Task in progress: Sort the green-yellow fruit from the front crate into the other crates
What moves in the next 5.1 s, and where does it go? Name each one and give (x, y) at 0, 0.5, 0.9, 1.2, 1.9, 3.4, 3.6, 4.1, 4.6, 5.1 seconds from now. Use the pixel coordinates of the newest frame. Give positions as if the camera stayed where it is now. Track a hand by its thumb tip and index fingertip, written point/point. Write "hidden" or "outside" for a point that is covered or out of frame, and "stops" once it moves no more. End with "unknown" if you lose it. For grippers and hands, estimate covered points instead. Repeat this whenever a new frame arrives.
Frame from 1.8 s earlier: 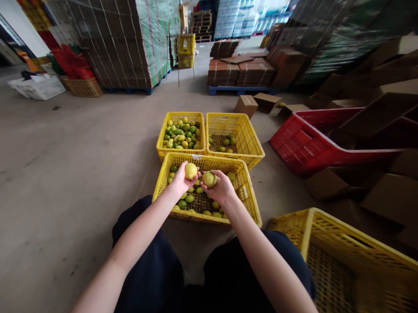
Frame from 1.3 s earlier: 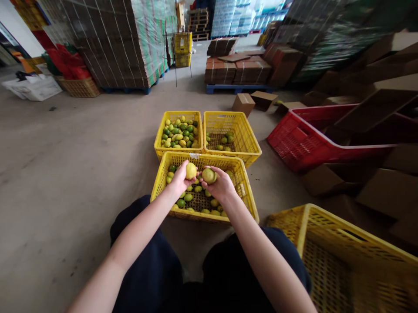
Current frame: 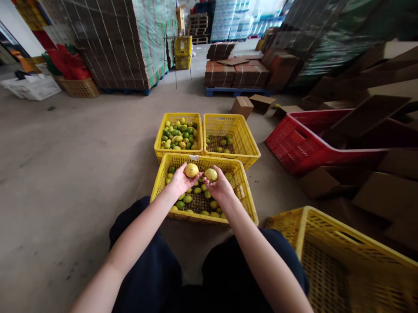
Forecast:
yellow lemon: (191, 170) (193, 171) (195, 171) (196, 172) (188, 170) (216, 164) (215, 163) (213, 163) (215, 175) (212, 175)
green-yellow lemon: (211, 175) (213, 174) (211, 174) (217, 172) (211, 169) (197, 161) (197, 161) (196, 161) (193, 170) (195, 172)
left hand: (187, 163)/(196, 165) (188, 164)/(199, 168) (190, 164)/(200, 168) (192, 164)/(199, 170) (189, 157)/(192, 158) (207, 170)/(198, 157) (207, 170)/(198, 156) (200, 157)/(195, 152) (190, 162)/(199, 167) (192, 165)/(201, 170)
right hand: (212, 166)/(208, 168) (216, 163)/(214, 167) (214, 165)/(213, 167) (221, 165)/(221, 166) (210, 161)/(211, 158) (210, 166)/(211, 153) (209, 167)/(213, 154) (205, 166)/(214, 152) (215, 165)/(212, 168) (212, 165)/(209, 169)

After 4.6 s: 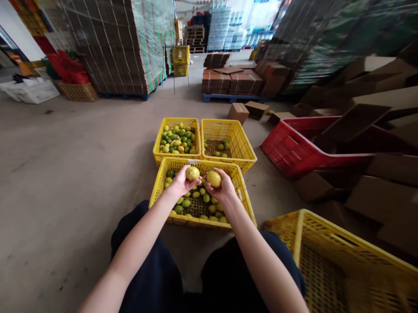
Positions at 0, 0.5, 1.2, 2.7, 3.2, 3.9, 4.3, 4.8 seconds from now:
yellow lemon: (214, 179) (211, 179) (209, 176) (214, 167) (213, 165) (213, 168) (215, 167) (211, 167)
green-yellow lemon: (193, 174) (194, 176) (195, 175) (197, 164) stops
left hand: (190, 166)/(198, 171) (191, 169)/(200, 173) (191, 167)/(196, 171) (205, 169)/(199, 157) (198, 165)/(196, 155) (198, 163)/(198, 160) (193, 161)/(195, 160) (196, 160)/(195, 161)
right hand: (213, 169)/(210, 172) (211, 169)/(208, 173) (212, 169)/(207, 170) (208, 171)/(216, 158) (212, 171)/(217, 161) (213, 169)/(212, 164) (216, 168)/(217, 164) (217, 167)/(217, 164)

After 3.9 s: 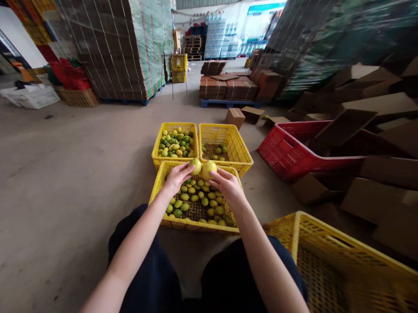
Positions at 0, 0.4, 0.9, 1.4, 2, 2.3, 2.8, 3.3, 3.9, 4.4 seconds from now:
left hand: (195, 166)/(195, 163) (191, 164)/(192, 164) (194, 164)/(192, 164) (193, 164)/(194, 165) (194, 165)/(195, 166) (190, 163)/(192, 163) (198, 168)/(198, 166) (200, 176)/(195, 164) (201, 176)/(193, 164) (189, 160)/(197, 174)

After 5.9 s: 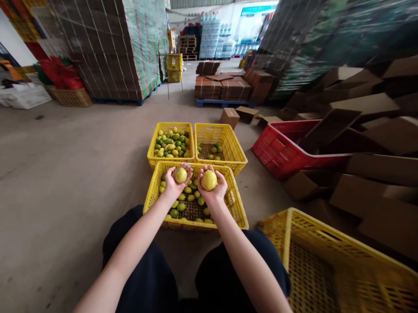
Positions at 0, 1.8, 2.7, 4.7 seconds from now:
yellow lemon: (209, 180) (216, 146) hidden hidden
left hand: (177, 167)/(184, 164) (168, 192)/(164, 190) (173, 190)/(175, 191) unknown
right hand: (215, 171)/(212, 166) (233, 145)/(230, 143) (228, 184)/(228, 180) (230, 172)/(229, 176)

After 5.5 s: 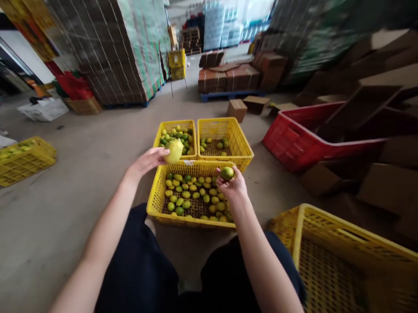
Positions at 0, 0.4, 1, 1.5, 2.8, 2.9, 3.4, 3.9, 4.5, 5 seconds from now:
green lemon: (227, 174) (214, 174) (203, 171) (199, 171) (202, 181) (205, 181) (218, 178) (203, 174) (186, 170) (182, 171)
large pale yellow lemon: (173, 151) (178, 167) (185, 172) (181, 171) (182, 173) (181, 173) (180, 177) (183, 181) (193, 179) (203, 174)
left hand: (171, 153)/(174, 154) (181, 171)/(179, 162) (192, 183)/(190, 163) (189, 181)/(186, 162) (176, 162)/(186, 162) (177, 162)/(186, 162) (178, 164)/(187, 165) (183, 167)/(187, 168) (188, 170)/(191, 167) (188, 177)/(183, 164)
right hand: (232, 163)/(227, 169) (212, 173)/(215, 169) (198, 180)/(208, 165) (194, 178)/(202, 164) (202, 168)/(201, 174) (207, 166)/(204, 174) (227, 163)/(215, 169) (174, 185)/(181, 160) (186, 178)/(190, 168) (192, 177)/(202, 165)

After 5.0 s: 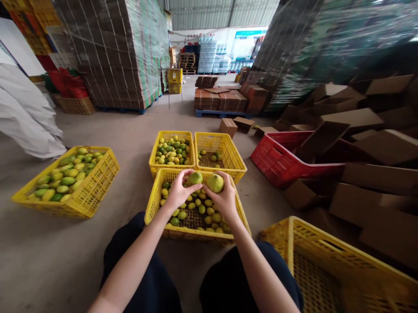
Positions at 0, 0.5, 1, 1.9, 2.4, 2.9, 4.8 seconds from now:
green lemon: (195, 179) (195, 182) (194, 179) (191, 175) (194, 177) (194, 177) (189, 196)
large pale yellow lemon: (215, 183) (212, 184) (215, 181) (212, 179) (210, 177) (206, 180) (207, 201)
left hand: (202, 185)/(195, 172) (205, 191)/(199, 176) (197, 177)/(194, 174) (194, 175)/(190, 168) (200, 182)/(196, 169) (189, 173)/(190, 172) (193, 188)/(192, 191)
right hand: (203, 186)/(214, 174) (202, 188)/(214, 177) (206, 183)/(213, 178) (209, 179)/(215, 173) (206, 181)/(214, 174) (212, 176)/(208, 174) (204, 188)/(206, 192)

